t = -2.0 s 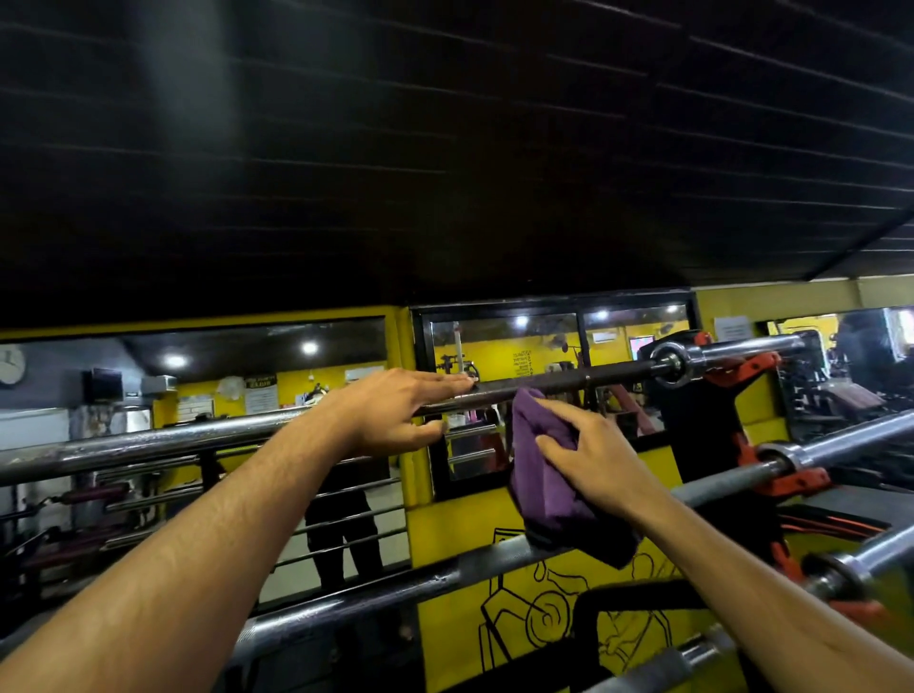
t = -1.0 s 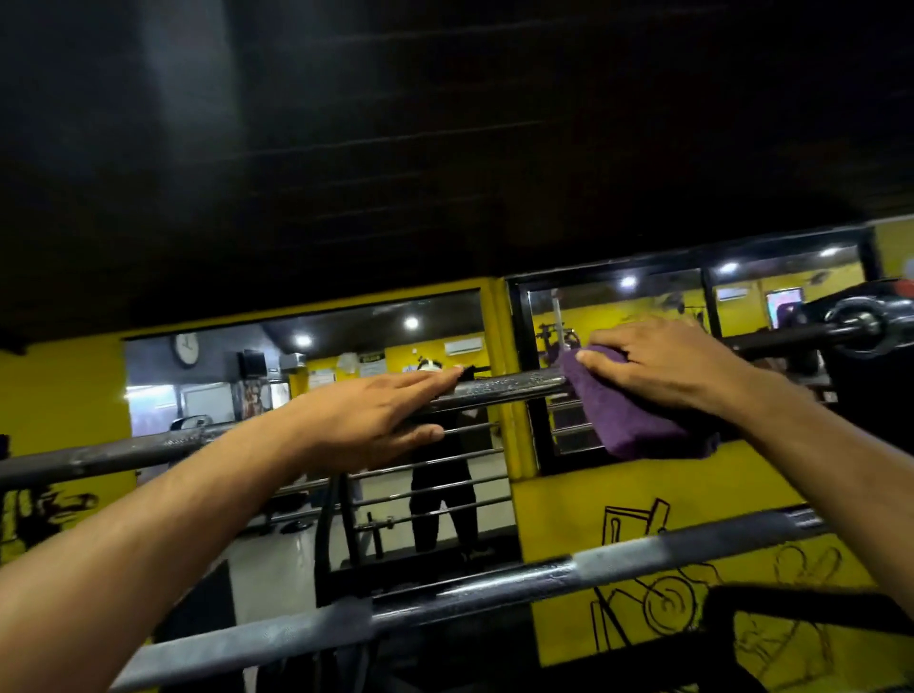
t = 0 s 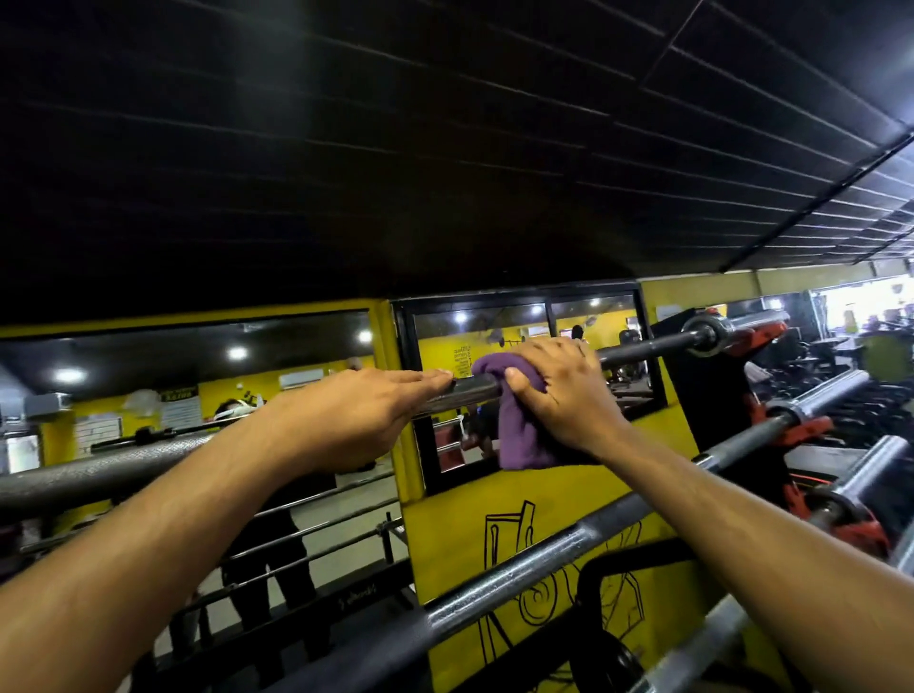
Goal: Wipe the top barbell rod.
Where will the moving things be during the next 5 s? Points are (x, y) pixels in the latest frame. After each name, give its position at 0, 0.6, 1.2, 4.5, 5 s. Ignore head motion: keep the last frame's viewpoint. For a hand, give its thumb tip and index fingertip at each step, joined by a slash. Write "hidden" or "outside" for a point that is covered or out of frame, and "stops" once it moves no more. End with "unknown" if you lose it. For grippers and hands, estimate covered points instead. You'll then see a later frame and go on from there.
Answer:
purple and black cleaning cloth: (526, 412) (551, 401) (467, 409) hidden hidden
left hand: (422, 393)/(461, 359) (403, 384)/(440, 340) (95, 483)/(198, 416) unknown
right hand: (521, 364)/(518, 356) (586, 335)/(567, 341) (431, 348)/(444, 373) unknown

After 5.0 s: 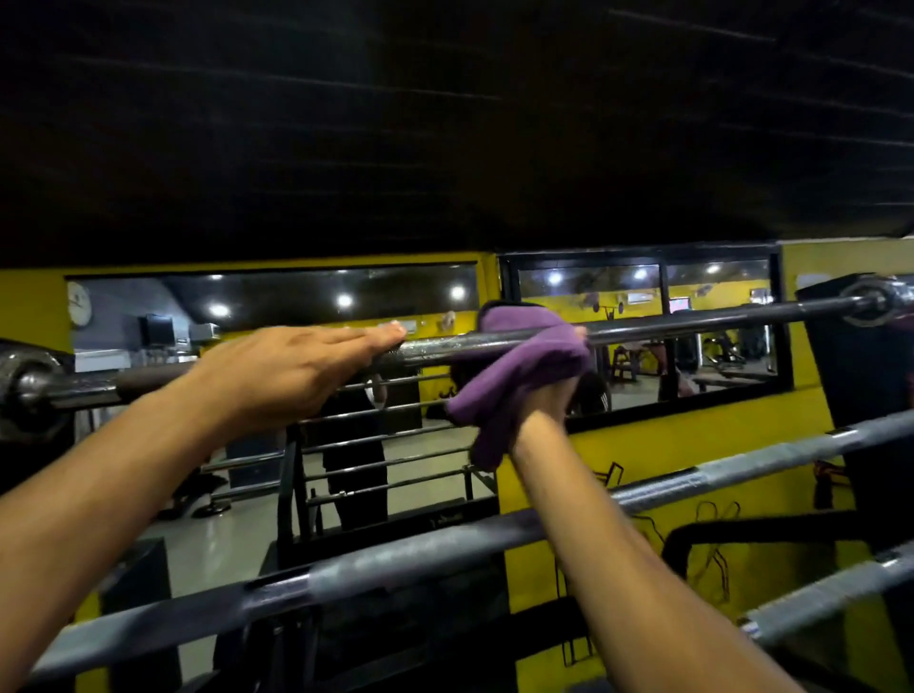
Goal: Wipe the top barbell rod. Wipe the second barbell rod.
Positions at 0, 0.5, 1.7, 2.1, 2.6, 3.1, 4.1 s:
purple and black cleaning cloth: hidden (522, 438) (467, 368) (420, 412) outside hidden hidden
left hand: (353, 353)/(410, 314) (357, 348)/(412, 314) (289, 376)/(319, 327) (298, 371)/(323, 324) outside unknown

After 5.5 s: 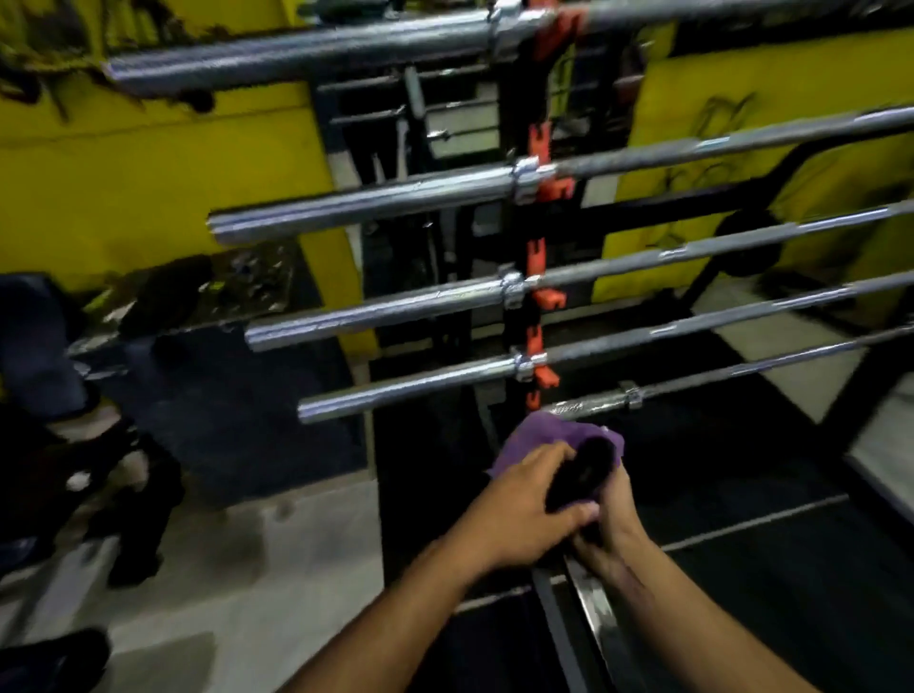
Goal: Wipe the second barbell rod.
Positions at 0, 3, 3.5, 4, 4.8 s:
purple and black cleaning cloth: (560, 454) hidden hidden outside outside
left hand: (593, 499)/(573, 460) outside outside outside outside

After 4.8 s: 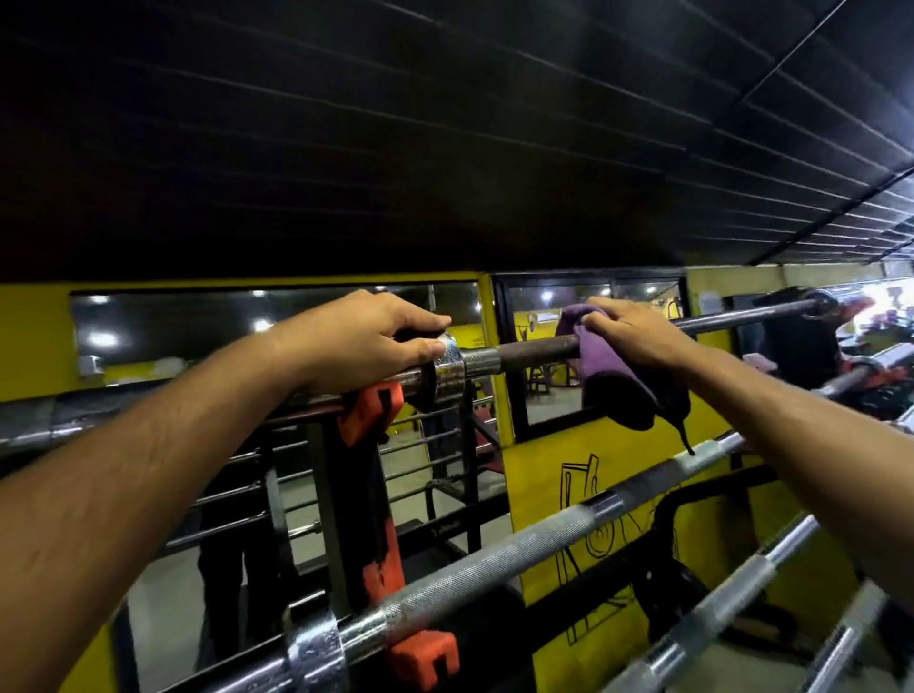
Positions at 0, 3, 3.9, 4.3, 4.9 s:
purple and black cleaning cloth: (621, 372) (550, 380) (518, 392) (516, 394) (489, 422)
left hand: (446, 340)/(460, 313) (437, 332)/(456, 311) (343, 363)/(375, 337) (340, 360)/(369, 333) (341, 360)/(368, 331)
right hand: (582, 313)/(560, 319) (562, 361)/(557, 352) (447, 333)/(458, 348) (456, 334)/(459, 347) (514, 384)/(463, 403)

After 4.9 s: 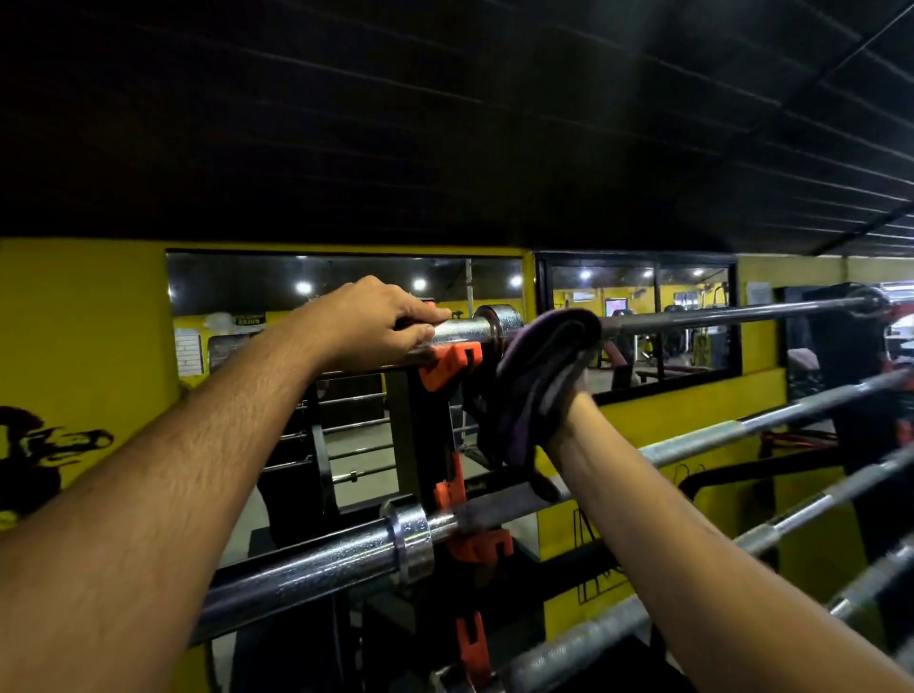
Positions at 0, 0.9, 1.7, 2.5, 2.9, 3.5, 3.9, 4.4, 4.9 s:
purple and black cleaning cloth: (540, 383) (495, 320) (509, 348) (513, 356) (515, 361) (553, 380) (430, 339) (372, 371) (356, 371)
left hand: (432, 324)/(450, 303) (422, 330)/(434, 306) (421, 327)/(441, 296) (419, 330)/(440, 301) (349, 340)/(377, 300) (314, 367)/(347, 307) (238, 587)/(271, 499) (132, 606)/(141, 579) (121, 620)/(144, 555)
right hand: (564, 354)/(520, 366) (457, 312)/(473, 322) (488, 288)/(494, 278) unknown

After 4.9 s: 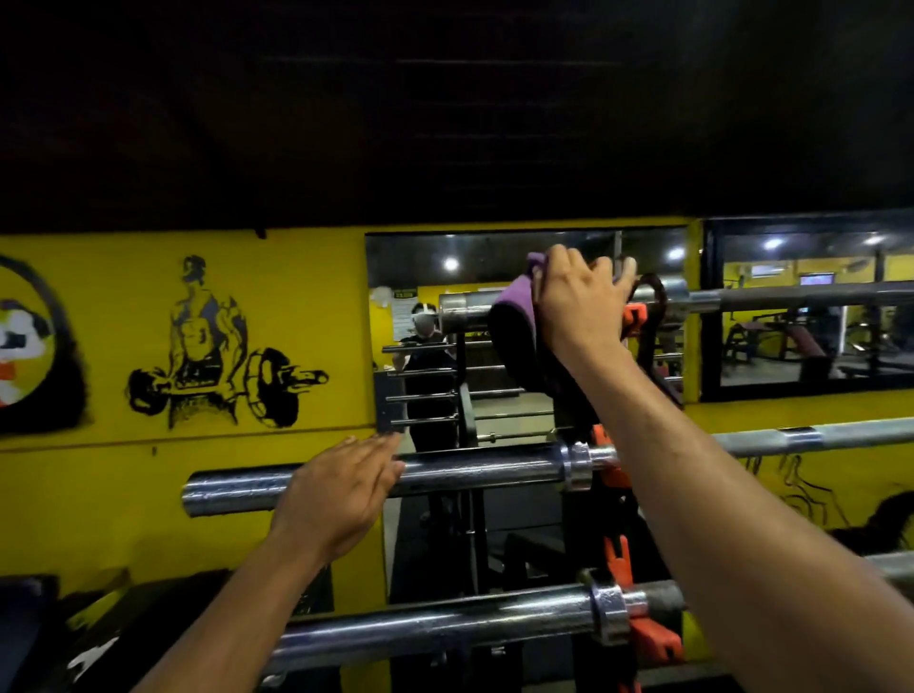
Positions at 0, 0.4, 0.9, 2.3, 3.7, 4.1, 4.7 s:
purple and black cleaning cloth: (536, 326) (466, 348) (444, 341) (596, 457) hidden (463, 336) (533, 344)
left hand: (397, 464)/(397, 436) (397, 462)/(393, 447) (372, 490)/(408, 450) (561, 377)/(579, 331) unknown
right hand: (552, 265)/(560, 269) (437, 301)/(444, 286) (444, 290)/(449, 290) (590, 419)/(578, 400) unknown

